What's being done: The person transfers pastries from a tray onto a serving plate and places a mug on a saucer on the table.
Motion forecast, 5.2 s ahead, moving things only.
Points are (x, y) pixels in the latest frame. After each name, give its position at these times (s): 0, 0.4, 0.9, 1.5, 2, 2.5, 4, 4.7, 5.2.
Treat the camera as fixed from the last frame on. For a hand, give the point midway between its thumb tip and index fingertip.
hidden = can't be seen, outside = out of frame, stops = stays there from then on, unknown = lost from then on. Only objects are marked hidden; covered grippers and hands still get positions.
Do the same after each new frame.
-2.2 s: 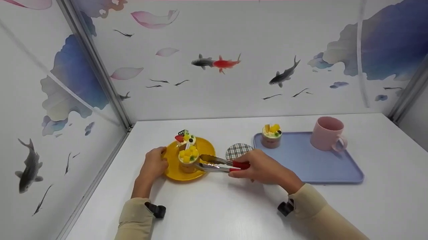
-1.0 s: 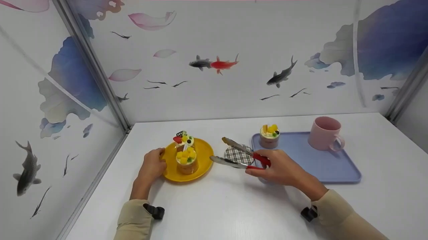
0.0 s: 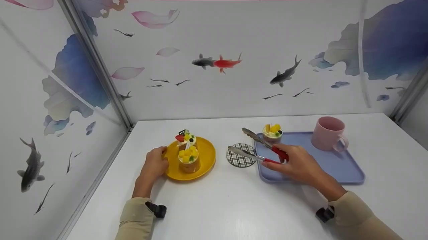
metal tongs with red handles: (265, 153) (274, 151) (284, 143) (292, 140) (293, 143) (293, 147) (291, 146) (288, 146) (286, 146)
right hand: (270, 160) (278, 158) (287, 152) (293, 149) (295, 152) (294, 155) (293, 154) (290, 154) (288, 153)

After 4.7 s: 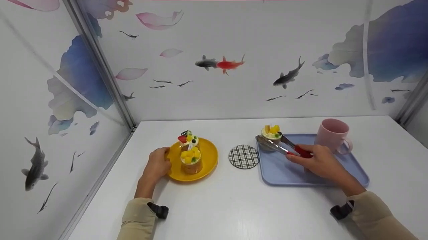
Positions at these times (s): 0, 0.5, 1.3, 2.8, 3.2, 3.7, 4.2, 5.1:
metal tongs with red handles: (291, 148) (289, 148) (282, 149) (266, 151) (256, 151) (246, 152) (240, 153) (230, 158)
pastry cup with yellow fruit: (272, 137) (269, 136) (264, 137) (246, 138) (235, 139) (227, 141) (216, 145) (204, 149)
right hand: (293, 156) (291, 155) (286, 156) (269, 155) (258, 157) (249, 159) (242, 158) (234, 167)

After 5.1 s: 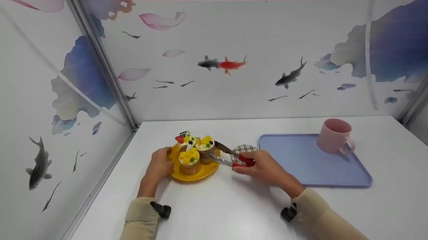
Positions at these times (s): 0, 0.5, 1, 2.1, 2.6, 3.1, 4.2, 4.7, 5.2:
metal tongs with red handles: (233, 158) (238, 160) (242, 159) (266, 153) (274, 153) (286, 158) (331, 180) (341, 190) (346, 194)
left hand: (175, 155) (176, 156) (176, 155) (174, 153) (176, 138) (201, 136) (240, 156) (245, 154) (244, 157)
right hand: (237, 167) (243, 170) (245, 164) (270, 159) (278, 158) (289, 163) (332, 181) (343, 193) (348, 197)

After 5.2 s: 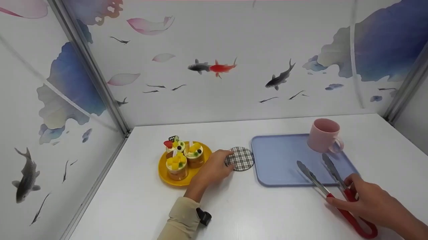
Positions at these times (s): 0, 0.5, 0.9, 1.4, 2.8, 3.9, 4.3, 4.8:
metal tongs with red handles: (336, 191) (334, 191) (327, 188) stops
pink mug: (324, 135) (324, 135) (324, 135) (324, 135) (323, 136) (325, 130) (322, 127) (315, 126)
right hand: (338, 195) (338, 194) (346, 178) (347, 149) (337, 144) (339, 138) (338, 136) (331, 135)

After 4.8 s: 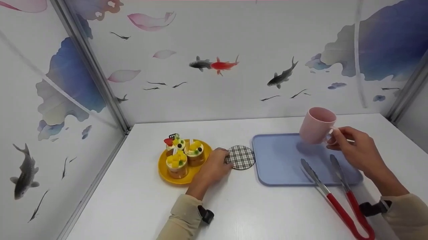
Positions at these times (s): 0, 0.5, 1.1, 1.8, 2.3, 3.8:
pink mug: (318, 125) (306, 125) (284, 126) (262, 132) (251, 136) (240, 144)
right hand: (334, 134) (323, 134) (299, 134) (276, 140) (266, 142) (254, 151)

